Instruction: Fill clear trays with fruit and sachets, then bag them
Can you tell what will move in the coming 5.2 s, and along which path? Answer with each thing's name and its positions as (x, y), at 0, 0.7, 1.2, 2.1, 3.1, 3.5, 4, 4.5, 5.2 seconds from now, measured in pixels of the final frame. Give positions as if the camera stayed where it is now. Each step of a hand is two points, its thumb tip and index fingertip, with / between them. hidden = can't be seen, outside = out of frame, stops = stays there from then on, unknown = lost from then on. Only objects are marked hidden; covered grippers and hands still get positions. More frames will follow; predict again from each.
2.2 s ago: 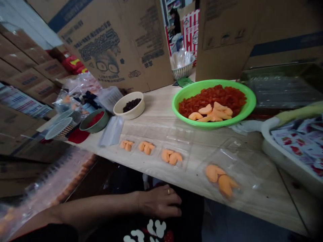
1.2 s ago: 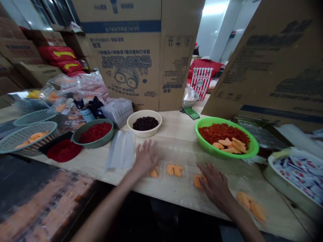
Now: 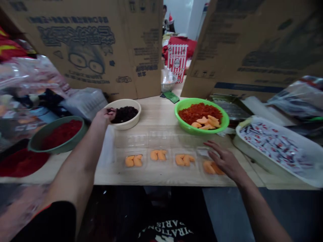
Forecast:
handful of dark dried fruit: hidden (137, 139) (127, 140) (130, 141) (149, 134) (152, 135) (148, 131) (175, 137) (177, 134)
right hand: (207, 151)/(202, 145) (145, 134)/(141, 133) (136, 138)/(138, 135) (143, 141)/(140, 141) (169, 136)/(164, 134) (168, 140)/(164, 138) (189, 145)/(183, 142) (186, 158)/(180, 154) (207, 145)/(201, 139)

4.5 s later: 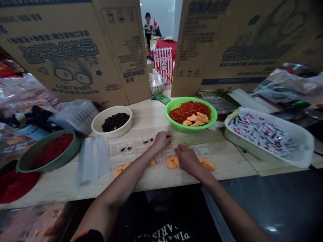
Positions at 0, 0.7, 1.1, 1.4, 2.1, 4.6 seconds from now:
handful of dark dried fruit: (169, 138) (170, 135) (194, 141) (195, 141) (202, 142) hidden
left hand: (171, 139)/(173, 139) (173, 135)/(174, 138) (193, 143)/(198, 142) (193, 141)/(198, 137) (202, 143)/(206, 142) (125, 137)/(129, 137)
right hand: (181, 157)/(176, 154) (200, 141)/(194, 136) (210, 156)/(204, 147) (213, 154)/(206, 145) (216, 146)/(208, 140) (141, 129)/(139, 128)

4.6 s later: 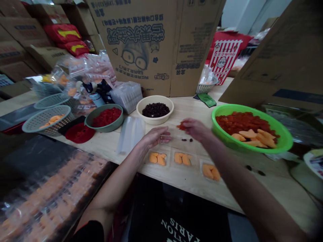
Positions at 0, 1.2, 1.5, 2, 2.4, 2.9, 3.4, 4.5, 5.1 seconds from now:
handful of red dried fruit: (181, 126) (171, 131) (169, 134) (169, 133) (172, 131) (181, 134) (180, 134) (189, 131) (180, 137)
left hand: (167, 128)/(169, 129) (153, 134)/(156, 135) (159, 140)/(159, 140) (151, 134)/(152, 135) (153, 139)/(154, 139) (173, 132)/(172, 131) (174, 131)/(174, 129) (176, 136)/(179, 135) (170, 136)/(171, 137)
right hand: (184, 126)/(183, 123) (168, 131)/(170, 133) (171, 136)/(170, 135) (170, 134)/(170, 135) (173, 132)/(171, 131) (183, 136)/(176, 134) (180, 131)/(179, 134) (191, 130)/(187, 130) (184, 136)/(181, 136)

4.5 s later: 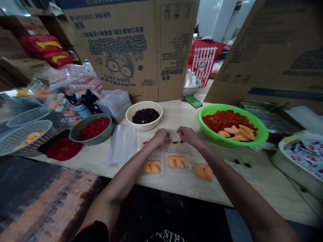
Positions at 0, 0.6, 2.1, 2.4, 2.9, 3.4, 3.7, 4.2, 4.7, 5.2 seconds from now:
handful of red dried fruit: (179, 133) (172, 140) hidden hidden hidden hidden hidden hidden hidden hidden
handful of red dried fruit: hidden hidden hidden (209, 122) (206, 130) (207, 140) (214, 150) (204, 140) (219, 153) (214, 149)
left hand: (168, 140)/(170, 138) (162, 140)/(163, 140) (182, 138)/(182, 139) (182, 144)/(184, 142) (190, 146)/(196, 145) (191, 140)/(193, 140) (196, 143)/(194, 143) (193, 139)/(194, 138) (191, 139)/(190, 138) (189, 138)/(190, 138)
right hand: (182, 132)/(177, 132) (175, 139)/(172, 139) unknown

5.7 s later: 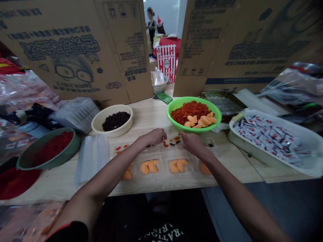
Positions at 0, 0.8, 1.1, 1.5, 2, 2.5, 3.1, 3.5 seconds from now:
handful of red dried fruit: (179, 136) (177, 137) (194, 136) (196, 141) (196, 143) hidden hidden hidden
left hand: (160, 139)/(165, 140) (169, 136)/(171, 138) (177, 133)/(177, 137) (176, 139)/(177, 141) (174, 144)/(177, 145) (186, 142)/(190, 140) (187, 144)/(191, 145) (196, 143)/(196, 145)
right hand: (185, 140)/(179, 136) (178, 137)/(177, 137) (195, 136)/(193, 136) (202, 143)/(199, 142) (221, 145)/(214, 140) (208, 144)/(200, 141) (206, 136)/(196, 132) (197, 116)/(196, 110)

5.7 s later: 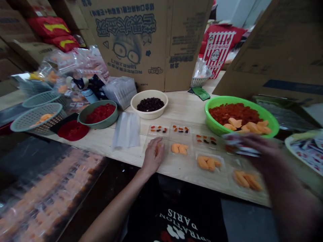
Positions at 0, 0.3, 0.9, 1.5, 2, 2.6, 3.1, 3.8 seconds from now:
small white and red sachet: (233, 140) (161, 135) (151, 137) hidden hidden (151, 135) stops
small white and red sachet: (241, 146) (171, 140) (161, 137) stops
small white and red sachet: (248, 151) (172, 142) (169, 130) (176, 137) (175, 137) (178, 136) stops
bunch of white and red sachets: hidden hidden hidden hidden hidden hidden (317, 160) (211, 138)
left hand: (164, 145)/(164, 140) (167, 136)/(165, 138) (148, 134)/(150, 134) (161, 138)/(162, 134) (157, 139)/(163, 139) (168, 143)/(173, 136) (181, 150)/(180, 138) (220, 134)/(215, 137)
right hand: (213, 139)/(211, 142) (166, 134)/(165, 132) (173, 132)/(167, 130) (182, 132)/(181, 130) (176, 141)/(175, 136) (188, 133)/(189, 139) (309, 163)/outside (213, 138)/(210, 135)

